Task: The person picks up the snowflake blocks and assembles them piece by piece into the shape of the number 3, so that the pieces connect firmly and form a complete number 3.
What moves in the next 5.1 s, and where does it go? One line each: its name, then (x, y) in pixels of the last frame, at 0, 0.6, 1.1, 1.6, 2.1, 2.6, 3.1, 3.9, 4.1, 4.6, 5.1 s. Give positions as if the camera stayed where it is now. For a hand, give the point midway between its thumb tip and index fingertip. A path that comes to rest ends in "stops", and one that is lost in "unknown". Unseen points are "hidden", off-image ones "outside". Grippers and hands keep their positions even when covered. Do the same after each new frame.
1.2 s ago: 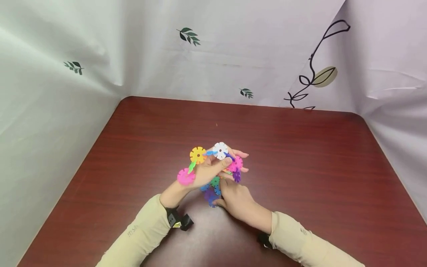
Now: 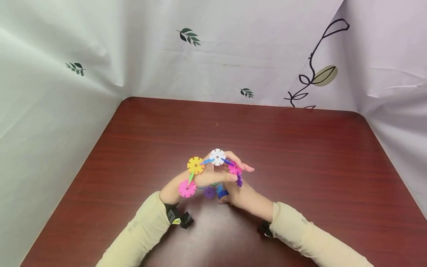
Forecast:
curved chain of colorful snowflake blocks: (218, 156) (215, 154) (219, 156) (219, 153) (207, 148) (209, 149) (205, 146) (211, 147) (213, 147) (219, 151) (217, 150)
dark blue snowflake block: (222, 194) (243, 190) (245, 188) (243, 182) (233, 176) (234, 177) (233, 173) (239, 174) (241, 175) (243, 181) (244, 176)
light blue snowflake block: (221, 189) (221, 189) (221, 189) (221, 189) (221, 189) (219, 190) (230, 188) (245, 185) (247, 186) (247, 190) (249, 187)
left hand: (239, 177) (238, 173) (242, 175) (239, 173) (231, 167) (232, 166) (230, 163) (235, 162) (237, 163) (240, 170) (240, 161)
right hand: (217, 198) (241, 198) (244, 195) (238, 190) (217, 189) (216, 188) (225, 195) (237, 193) (239, 194) (241, 200) (243, 193)

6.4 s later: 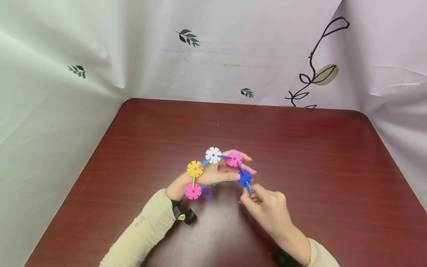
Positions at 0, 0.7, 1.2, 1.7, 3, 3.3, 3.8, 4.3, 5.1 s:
curved chain of colorful snowflake blocks: (213, 155) (211, 152) (212, 149) (210, 148) (202, 145) (202, 145) (202, 146) (205, 149) (204, 149)
dark blue snowflake block: (245, 177) (240, 178) (239, 176) (237, 175) (231, 169) (232, 169) (232, 170) stops
light blue snowflake block: (249, 188) (242, 188) (240, 187) (239, 186) (234, 180) (235, 180) (237, 180) stops
purple snowflake block: (207, 194) (207, 194) (207, 194) (206, 192) (222, 195) (235, 196) (237, 192) stops
left hand: (245, 171) (241, 177) (240, 175) (239, 174) (233, 168) (234, 167) (234, 167) (238, 171) (238, 169)
right hand: (243, 197) (232, 198) (218, 195) (199, 191) (217, 203) (230, 205) (233, 200) (235, 202) (233, 196)

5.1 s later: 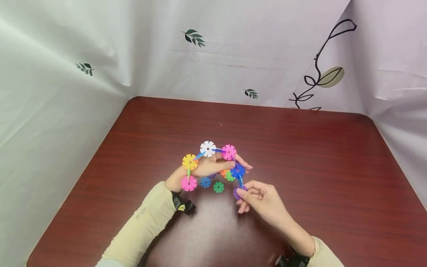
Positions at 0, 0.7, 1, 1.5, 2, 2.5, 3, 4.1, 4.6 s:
dark blue snowflake block: (238, 171) (238, 169) (239, 171) (235, 161) (243, 159) (242, 161) (244, 163) (248, 164) (246, 159)
light blue snowflake block: (241, 182) (241, 179) (243, 181) (243, 181) (244, 172) (243, 173) (244, 173) (248, 175) (249, 170)
left hand: (241, 169) (241, 167) (241, 167) (237, 157) (245, 156) (245, 157) (246, 157) stops
right hand: (235, 196) (241, 189) (240, 187) (239, 193) (239, 184) (239, 185) (242, 186) (243, 189) (246, 184)

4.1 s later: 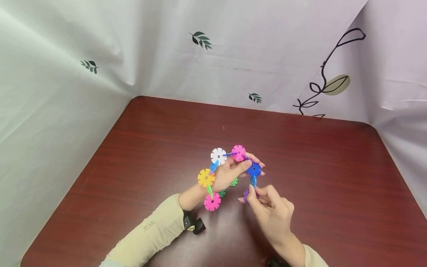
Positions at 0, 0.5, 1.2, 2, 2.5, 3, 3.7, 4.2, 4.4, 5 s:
curved chain of colorful snowflake blocks: (218, 156) (215, 156) (220, 156) (220, 156) (221, 157) (222, 159) (217, 150) (210, 149) (209, 147) (214, 154)
dark blue snowflake block: (254, 170) (252, 165) (255, 167) (254, 167) (256, 166) (256, 168) (251, 169) (245, 165) (245, 162) (251, 161)
light blue snowflake block: (254, 182) (255, 176) (258, 178) (254, 179) (255, 183) (258, 180) (248, 180) (246, 176) (247, 173) (253, 173)
purple snowflake block: (247, 196) (248, 192) (252, 195) (251, 196) (251, 200) (255, 197) (244, 197) (250, 192) (247, 189) (252, 184)
left hand: (255, 162) (254, 160) (256, 162) (256, 161) (257, 160) (258, 163) (252, 170) (248, 169) (248, 167) (254, 166)
right hand: (249, 195) (251, 190) (254, 191) (252, 192) (253, 195) (256, 192) (246, 185) (248, 185) (250, 181) (258, 182)

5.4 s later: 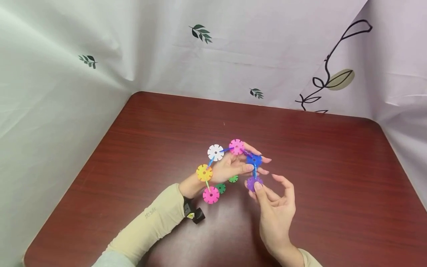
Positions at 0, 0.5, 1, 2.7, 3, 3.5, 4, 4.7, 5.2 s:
curved chain of colorful snowflake blocks: (216, 152) (215, 154) (223, 147) (206, 145) (203, 144) (201, 146) (203, 148) (208, 154) (209, 159)
dark blue snowflake block: (254, 161) (253, 162) (246, 180) (239, 165) (238, 158) (240, 153) (243, 153) (248, 155) (248, 157)
light blue snowflake block: (255, 171) (252, 173) (241, 190) (239, 178) (238, 171) (243, 165) (246, 166) (251, 170) (252, 170)
purple snowflake block: (254, 183) (249, 182) (233, 199) (234, 187) (235, 180) (241, 176) (244, 177) (249, 181) (249, 181)
light green snowflake block: (233, 179) (233, 179) (233, 179) hidden (245, 185) (249, 195) (246, 192) (249, 193) (250, 191)
left hand: (257, 164) (254, 163) (250, 177) (243, 171) (241, 163) (242, 155) (244, 155) (250, 159) (251, 161)
right hand: (264, 183) (255, 179) (239, 188) (237, 174) (240, 189) (244, 205) (242, 201) stops

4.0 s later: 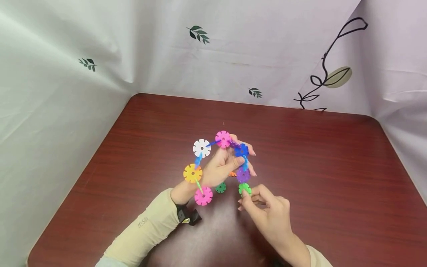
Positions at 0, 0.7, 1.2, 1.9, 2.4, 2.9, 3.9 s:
curved chain of colorful snowflake blocks: (202, 148) (207, 153) (208, 158) (207, 137) (214, 137) (239, 138) (252, 129)
dark blue snowflake block: (242, 151) (246, 154) (247, 155) (243, 151) (246, 158) (264, 164) (264, 163)
light blue snowflake block: (245, 164) (250, 168) (251, 169) (241, 161) (241, 169) (255, 177) (255, 169)
purple snowflake block: (243, 175) (247, 179) (248, 179) (238, 171) (236, 177) (249, 182) (246, 173)
light green snowflake block: (245, 190) (248, 191) (249, 189) (237, 182) (231, 187) (241, 192) (238, 180)
left hand: (242, 153) (248, 158) (250, 159) (240, 154) (247, 161) (247, 168) (238, 184)
right hand: (242, 199) (245, 200) (244, 200) (230, 189) (243, 166) (249, 160) (250, 161)

